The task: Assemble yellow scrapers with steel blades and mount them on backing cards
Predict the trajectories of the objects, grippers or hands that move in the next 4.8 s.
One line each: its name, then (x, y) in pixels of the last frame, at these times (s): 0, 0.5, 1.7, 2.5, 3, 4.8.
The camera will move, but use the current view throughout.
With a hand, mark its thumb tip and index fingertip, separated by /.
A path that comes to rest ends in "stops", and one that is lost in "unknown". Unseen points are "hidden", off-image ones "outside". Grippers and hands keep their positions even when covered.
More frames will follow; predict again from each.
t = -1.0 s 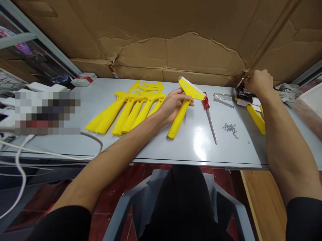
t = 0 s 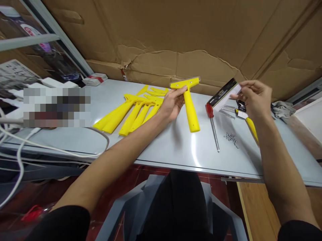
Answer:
yellow scraper with fitted blade: (189, 100) (184, 97) (180, 88) (196, 94) (209, 112) (285, 141)
printed backing card: (224, 94) (210, 110) (201, 112) (198, 109) (209, 101) (271, 120)
left hand: (190, 85)/(186, 89) (184, 79)/(182, 84) (173, 71)/(172, 74) (195, 87)/(189, 86) (200, 92)/(196, 77) (198, 112)/(199, 113)
right hand: (242, 87)/(241, 84) (225, 102)/(230, 100) (210, 113)/(209, 109) (210, 113)/(209, 105) (224, 101)/(221, 95) (274, 127)/(279, 118)

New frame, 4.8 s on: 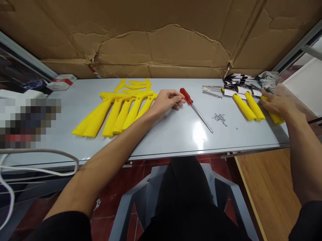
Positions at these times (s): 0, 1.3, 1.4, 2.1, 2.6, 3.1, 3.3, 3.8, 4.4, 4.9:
yellow scraper with fitted blade: (272, 111) (262, 106) stops
yellow scraper handle: (146, 107) (165, 98) (167, 97) (180, 122) (181, 125) stops
steel blade: hidden hidden hidden hidden (208, 89) (208, 87) (208, 86) (187, 90) (189, 88) (194, 84)
right hand: (261, 100)/(265, 90) (204, 92)/(202, 92) (203, 90)/(201, 91) (187, 104)/(185, 106) (212, 92)/(213, 89) unknown

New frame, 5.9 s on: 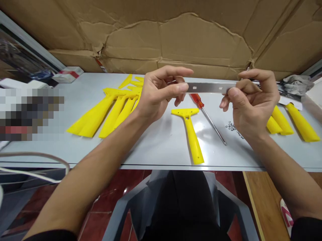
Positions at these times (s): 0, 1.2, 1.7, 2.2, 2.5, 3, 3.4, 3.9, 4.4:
yellow scraper handle: (191, 132) (191, 132) (191, 132) (191, 132) (193, 134) (196, 126) (197, 113) (174, 111) (188, 108)
steel blade: (209, 88) (209, 91) (211, 92) (207, 84) (206, 88) (201, 90) (217, 76) (201, 88) (203, 98)
left hand: (191, 85)/(191, 76) (196, 79)/(189, 83) (196, 82)/(188, 88) (189, 82)/(186, 77) (185, 125)/(186, 111) (191, 114)/(188, 100) (201, 97)/(193, 82) (206, 90)/(202, 90) (215, 101)/(201, 107)
right hand: (229, 91)/(239, 79) (234, 91)/(226, 93) (238, 88)/(231, 96) (229, 89)/(226, 85) (219, 94)/(223, 90) (216, 97)/(217, 90) (232, 85)/(233, 86) (205, 106)/(213, 105) (202, 111)/(205, 109)

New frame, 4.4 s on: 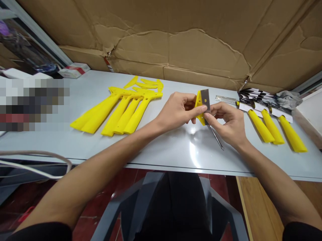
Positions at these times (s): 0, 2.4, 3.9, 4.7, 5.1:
yellow scraper handle: (194, 112) (178, 115) (186, 124) (197, 115) (199, 115)
steel blade: (206, 105) (204, 95) (208, 112) (212, 110) (213, 108)
yellow clamp plate: (160, 86) hidden (205, 112) (208, 111) (208, 113)
left hand: (217, 108)/(203, 113) (214, 97)/(201, 103) (206, 121)/(205, 123) (217, 117)/(207, 121) (215, 120)/(207, 122)

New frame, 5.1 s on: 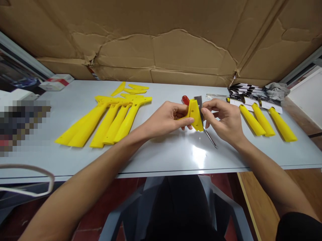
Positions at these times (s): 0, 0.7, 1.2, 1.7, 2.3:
yellow scraper handle: (184, 119) (183, 120) (178, 123) (179, 120) (177, 104)
steel blade: (200, 108) (201, 112) (199, 109) (199, 111) (195, 94)
yellow clamp plate: (195, 114) (196, 114) (194, 112) (193, 113) (189, 96)
left hand: (202, 122)/(197, 123) (203, 123)/(199, 121) (203, 119)/(197, 114) (202, 122)/(191, 122) (194, 107)/(189, 105)
right hand: (202, 112)/(198, 111) (201, 112)/(196, 110) (197, 115)/(194, 113) (195, 120)/(195, 116) (225, 92)/(223, 99)

